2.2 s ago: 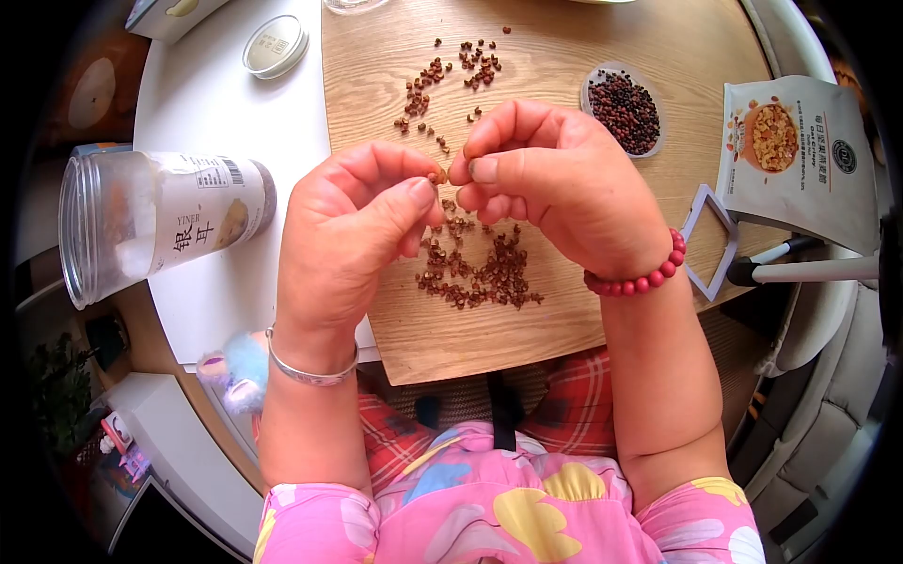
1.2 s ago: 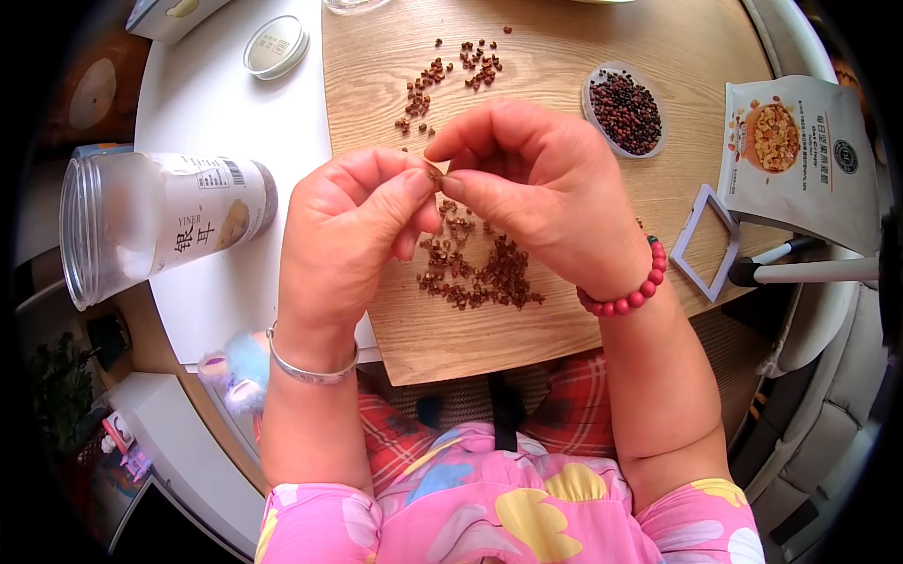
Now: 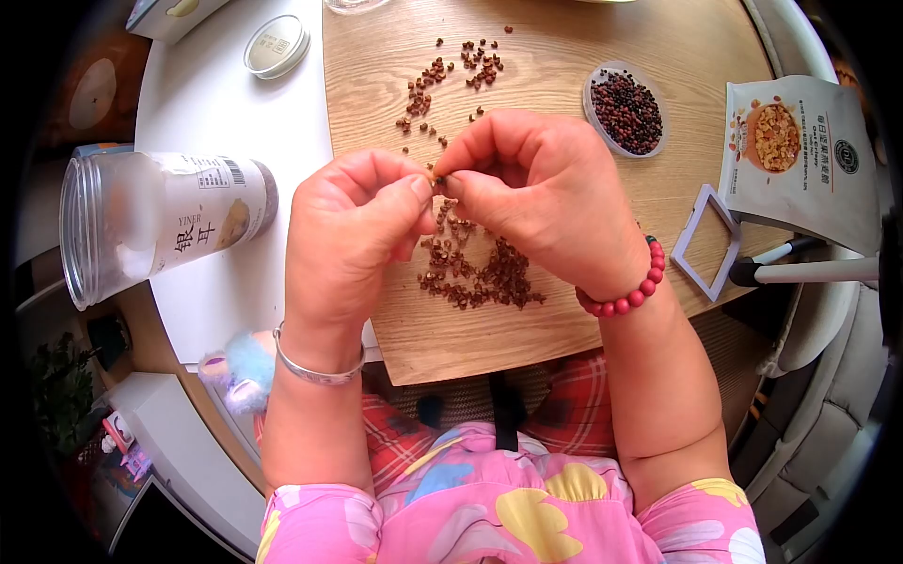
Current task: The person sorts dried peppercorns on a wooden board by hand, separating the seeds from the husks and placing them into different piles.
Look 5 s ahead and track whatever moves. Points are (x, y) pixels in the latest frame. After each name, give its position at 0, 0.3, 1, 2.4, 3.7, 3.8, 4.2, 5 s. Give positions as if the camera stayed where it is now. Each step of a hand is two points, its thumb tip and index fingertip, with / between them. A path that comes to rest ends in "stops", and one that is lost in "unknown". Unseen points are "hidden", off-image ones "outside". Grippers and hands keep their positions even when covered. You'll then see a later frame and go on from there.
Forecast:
right hand: (463, 181)/(449, 175) (458, 177)/(446, 174) (472, 176)/(458, 170) (457, 183)/(449, 176) (443, 181)/(438, 168) stops

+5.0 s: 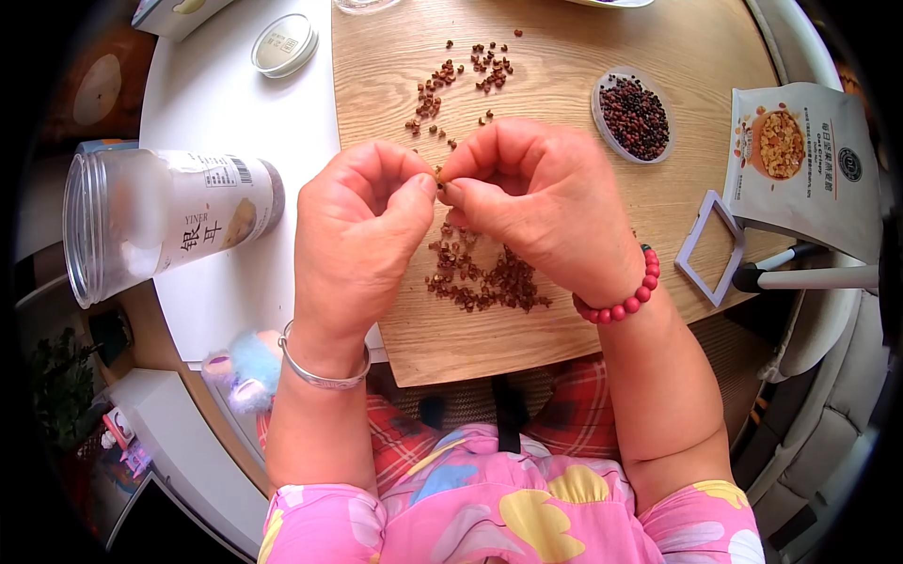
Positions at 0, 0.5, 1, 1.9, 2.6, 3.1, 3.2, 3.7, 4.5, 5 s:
right hand: (457, 187)/(450, 178) (453, 182)/(444, 177) (454, 188)/(445, 184) (453, 188)/(442, 190) (466, 185)/(463, 182) (468, 182)/(452, 179) (467, 182)/(455, 177) (465, 180)/(463, 173) stops

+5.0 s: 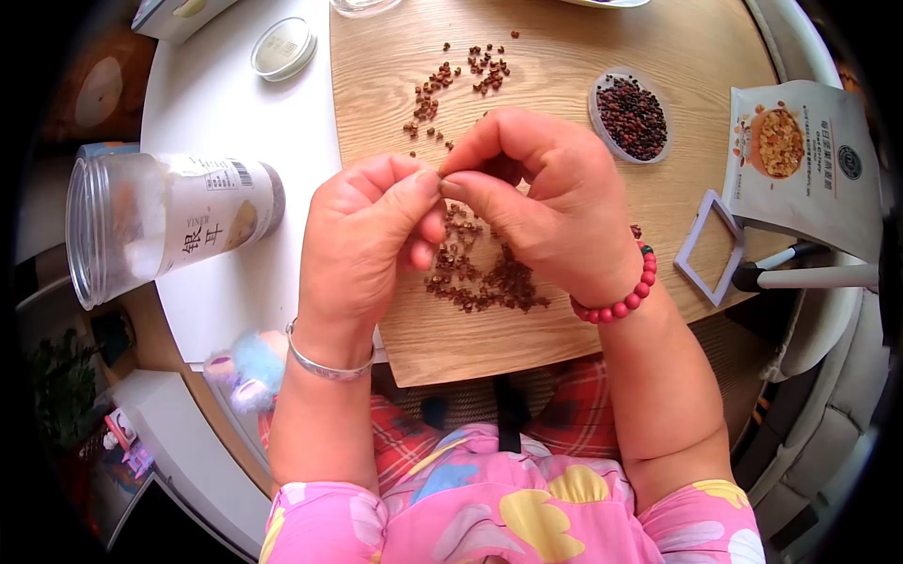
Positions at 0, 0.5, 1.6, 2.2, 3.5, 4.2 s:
left hand: (427, 165)/(435, 179) (466, 203)/(450, 221) (373, 166)/(373, 168) (385, 182)/(381, 183) (432, 183)/(438, 166) (420, 165)/(427, 172)
right hand: (461, 177)/(461, 174) (655, 105)/(645, 94) (431, 204)/(432, 196) (636, 93)/(633, 85) (508, 154)/(507, 147) (457, 168)/(444, 154)

